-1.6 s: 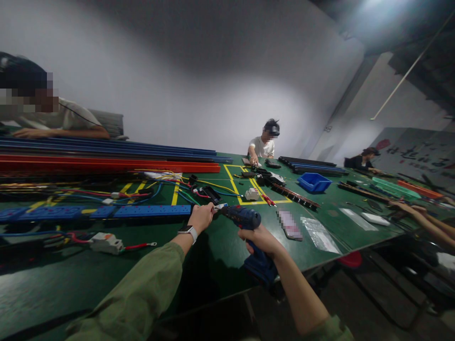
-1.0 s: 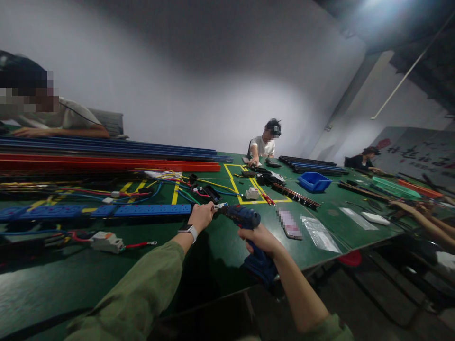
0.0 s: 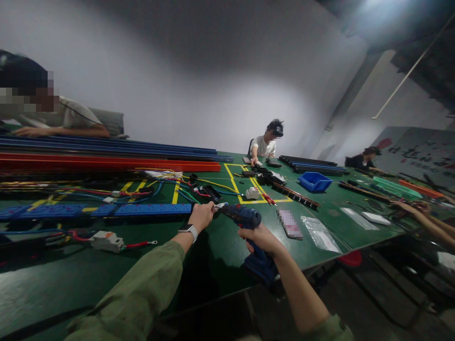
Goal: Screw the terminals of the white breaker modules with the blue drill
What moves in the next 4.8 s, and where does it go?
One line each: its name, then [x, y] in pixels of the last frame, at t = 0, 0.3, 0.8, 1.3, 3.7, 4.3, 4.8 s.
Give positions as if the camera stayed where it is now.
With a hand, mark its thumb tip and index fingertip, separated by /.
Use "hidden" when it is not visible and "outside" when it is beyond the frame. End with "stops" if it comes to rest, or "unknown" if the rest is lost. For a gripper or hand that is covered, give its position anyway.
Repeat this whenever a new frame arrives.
blue cordless drill: [250, 234] [250, 234] [251, 234] [256, 239] [260, 226] stops
left hand: [216, 209]/[214, 209] [217, 208]/[214, 209] [216, 208]/[214, 209] [215, 208]/[214, 210] [213, 203]/[214, 197] stops

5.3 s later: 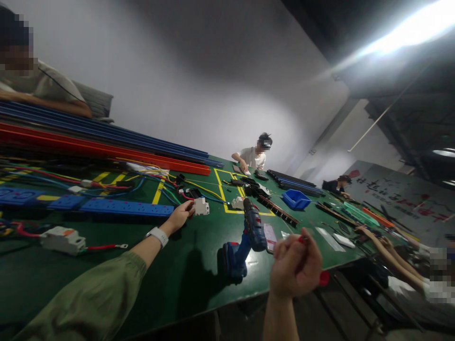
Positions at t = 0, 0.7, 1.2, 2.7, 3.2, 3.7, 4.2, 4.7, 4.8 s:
blue cordless drill: [246, 242] [246, 242] [246, 242] [247, 243] [246, 243] [241, 252] [239, 248] stops
short red wire: [302, 241] [213, 214] [213, 217] [220, 215] [218, 214] [216, 213] hidden hidden hidden
left hand: [197, 209]/[199, 203] [198, 209]/[200, 203] [198, 212]/[202, 208] [200, 218]/[199, 216] [198, 216]/[199, 214] stops
right hand: [294, 242]/[300, 230] [212, 213]/[211, 211] [215, 216]/[212, 217] [242, 241]/[253, 229] [239, 233]/[238, 233] [231, 239]/[231, 240] stops

